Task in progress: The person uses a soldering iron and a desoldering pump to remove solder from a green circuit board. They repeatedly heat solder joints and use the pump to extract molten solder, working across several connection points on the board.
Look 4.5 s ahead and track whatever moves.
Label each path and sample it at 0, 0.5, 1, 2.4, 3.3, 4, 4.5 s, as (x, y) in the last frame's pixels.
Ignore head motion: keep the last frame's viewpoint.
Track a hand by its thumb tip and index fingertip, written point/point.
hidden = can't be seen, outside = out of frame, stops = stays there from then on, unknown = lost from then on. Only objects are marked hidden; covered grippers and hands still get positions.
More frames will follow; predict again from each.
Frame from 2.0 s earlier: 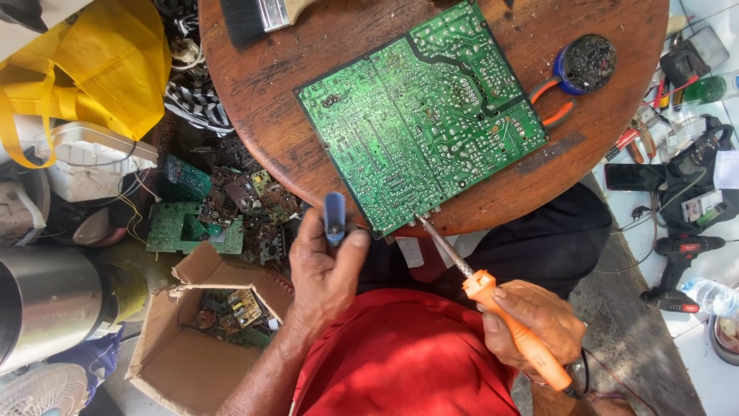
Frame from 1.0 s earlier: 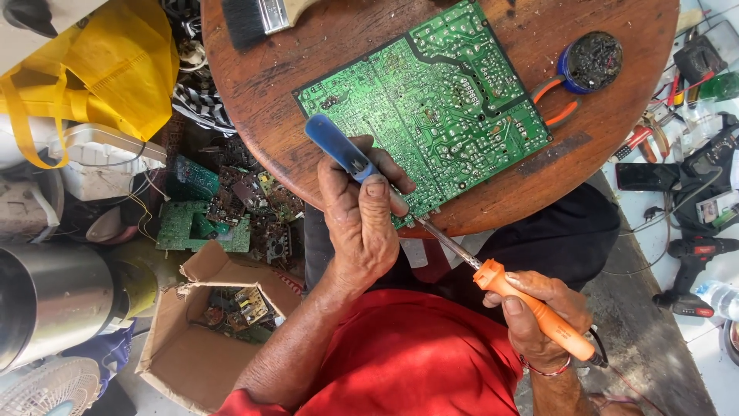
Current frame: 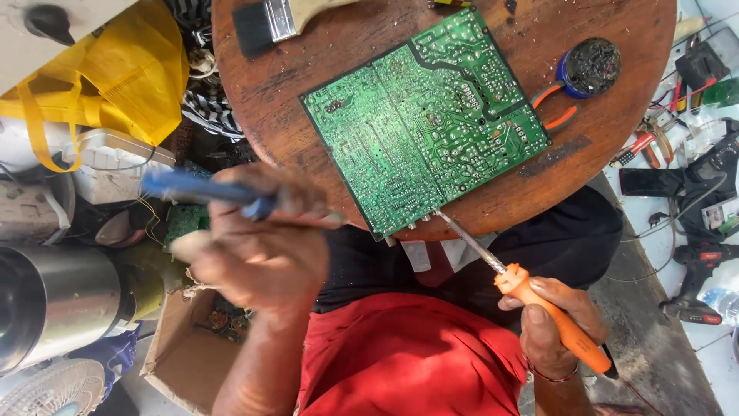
orange-handled soldering iron: (525, 295) (531, 293) (519, 293) (506, 289) (500, 294) (509, 283) (510, 285)
blue desoldering pump: (242, 199) (238, 241) (243, 265) (231, 202) (309, 175) (348, 156) (381, 151)
left hand: (206, 240)/(266, 196) (195, 251)/(275, 248) (252, 268)/(235, 240) (259, 208)/(246, 175) (332, 183)/(327, 149) (373, 169)/(368, 132) (403, 163)/(401, 129)
right hand: (533, 306)/(536, 286) (540, 307)/(546, 283) (528, 307)/(533, 285) (511, 298)/(515, 280) (501, 307)/(508, 287) (516, 291)/(517, 270) (517, 293)/(518, 274)

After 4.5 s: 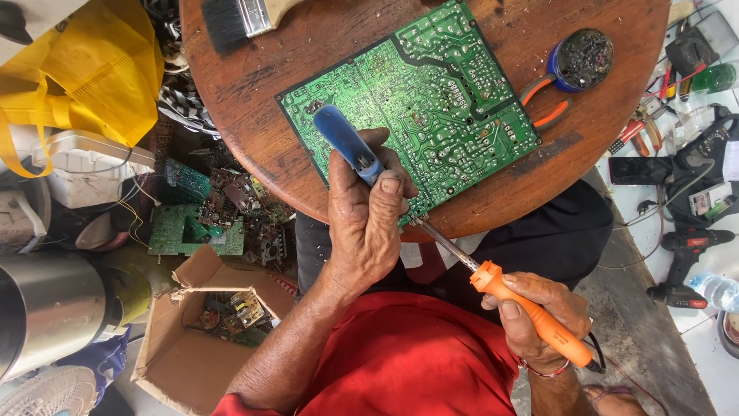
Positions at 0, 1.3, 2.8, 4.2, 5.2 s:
orange-handled soldering iron: (502, 292) (534, 300) (496, 297) (506, 306) (489, 307)
blue desoldering pump: (365, 163) (233, 236) (250, 223) (337, 234) (323, 236)
left hand: (388, 176)/(385, 137) (190, 262)/(277, 223) (287, 226)/(254, 194) (371, 265)/(345, 209) (350, 243)/(340, 216)
right hand: (509, 301)/(510, 281) (548, 321)/(554, 297) (498, 312)/(502, 293) (514, 322)/(517, 301) (491, 321)/(499, 302)

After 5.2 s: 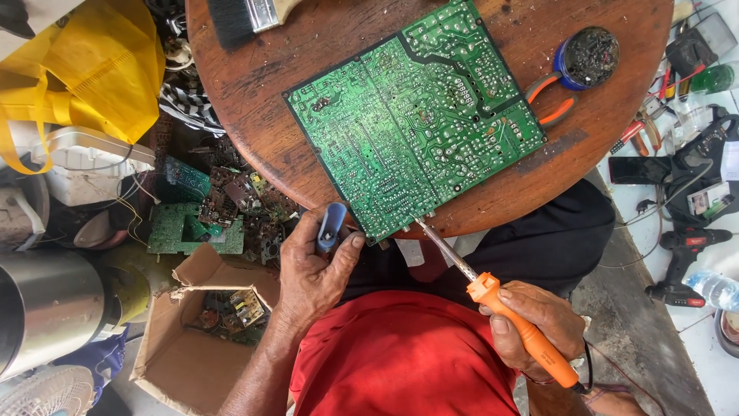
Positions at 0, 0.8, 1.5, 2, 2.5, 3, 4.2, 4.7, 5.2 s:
orange-handled soldering iron: (497, 303) (496, 301) (468, 315) (465, 318) (466, 317) (470, 317) (473, 316) (481, 317) (475, 318)
blue desoldering pump: (330, 231) (282, 206) (312, 194) (314, 187) (317, 187) (338, 184) (365, 176) (335, 186) (261, 232)
left hand: (357, 238)/(347, 212) (311, 224)/(302, 182) (337, 210)/(334, 170) (338, 201)/(335, 164) (339, 198)/(338, 163) (362, 201)/(361, 163) (388, 194)/(386, 164) (360, 200)/(360, 165) (245, 248)/(307, 234)
right hand: (498, 317)/(506, 298) (499, 316)/(504, 294) (462, 332)/(471, 317) (463, 334)/(467, 318) (464, 334)/(468, 317) (468, 333)/(475, 316) (471, 330)/(476, 315) (480, 334)/(487, 319) (474, 334)/(480, 318)

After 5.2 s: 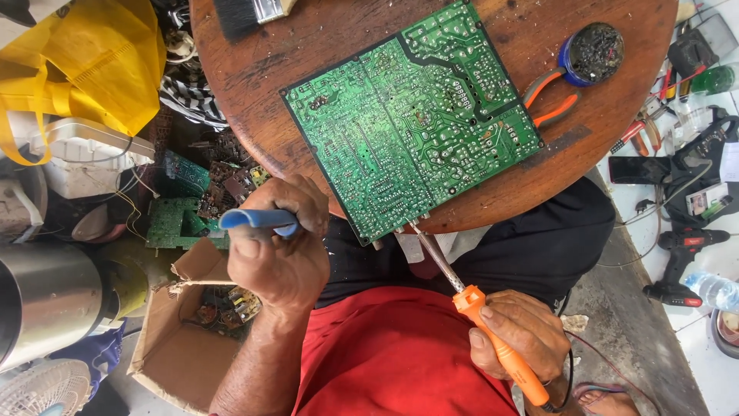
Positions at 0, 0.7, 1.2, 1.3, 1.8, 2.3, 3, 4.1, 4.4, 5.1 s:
orange-handled soldering iron: (478, 313) (477, 312) (476, 312) (477, 312) (479, 313) (478, 312) (478, 311) (493, 311) (482, 311) (478, 313)
blue desoldering pump: (268, 221) (294, 231) (294, 213) (298, 210) (318, 190) (353, 181) (363, 168) (259, 222) (248, 227) (255, 242)
left hand: (253, 236)/(313, 225) (292, 237)/(296, 197) (308, 223)/(302, 200) (312, 222)/(312, 199) (323, 212)/(335, 185) (367, 209)/(373, 163) (378, 188)/(381, 153) (209, 250)/(309, 225) (201, 241)/(298, 231) (253, 248)/(249, 203)
right hand: (477, 329)/(483, 313) (474, 326)/(482, 310) (475, 329)/(485, 312) (475, 328)/(485, 310) (477, 328)/(485, 311) (477, 329)/(484, 310) (478, 328)/(487, 311) (497, 332)/(508, 314) (485, 332)/(494, 312) (478, 332)/(486, 312)

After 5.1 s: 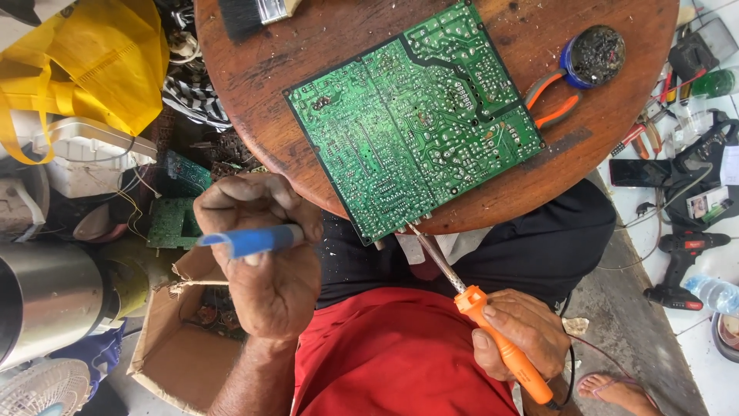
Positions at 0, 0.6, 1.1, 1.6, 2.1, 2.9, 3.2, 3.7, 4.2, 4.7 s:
blue desoldering pump: (259, 239) (247, 200) (283, 192) (287, 189) (290, 186) (303, 187) (307, 184) (339, 170) (366, 163) (384, 174)
left hand: (258, 245)/(253, 201) (258, 216)/(269, 186) (293, 203)/(298, 168) (294, 206)/(309, 166) (298, 201)/(315, 167) (323, 204)/(329, 165) (325, 202)/(335, 163) (355, 190)/(368, 152) (384, 183)/(388, 153) (399, 194)/(405, 168)
right hand: (479, 331)/(488, 311) (471, 326)/(480, 308) (473, 326)/(479, 309) (464, 325)/(471, 313) (483, 321)/(493, 302) (492, 318)/(502, 299) (492, 317)/(503, 299) (493, 319)/(503, 302) stops

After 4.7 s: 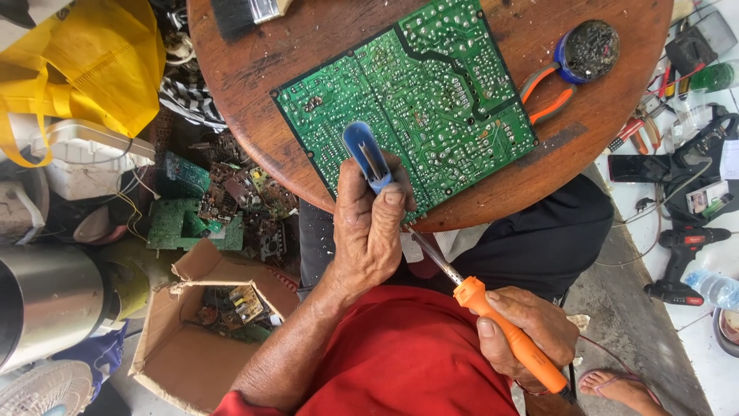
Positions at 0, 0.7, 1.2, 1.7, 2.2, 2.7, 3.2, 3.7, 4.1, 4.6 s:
orange-handled soldering iron: (485, 309) (502, 310) (504, 307) (508, 297) (485, 283) (478, 281) (471, 276) stops
blue desoldering pump: (376, 172) (194, 243) (233, 236) (329, 213) (315, 167) (254, 175) (249, 187) (289, 181) (286, 182) (273, 183)
large green circuit board: (404, 117) (404, 117) (404, 117) (405, 118) (408, 95) stops
left hand: (391, 193)/(398, 167) (149, 265)/(248, 249) (240, 242)/(225, 212) (349, 215)/(330, 193) (333, 171)/(327, 148) (290, 179)/(283, 159) (277, 198)/(274, 174) (312, 194)/(308, 174) (311, 195)/(305, 173) (302, 199)/(297, 171)
right hand: (486, 318)/(495, 301) (514, 330)/(521, 305) (513, 323)/(519, 299) (516, 314)/(526, 290) (485, 305)/(493, 283) (479, 295)/(491, 279) (468, 287)/(484, 271) stops

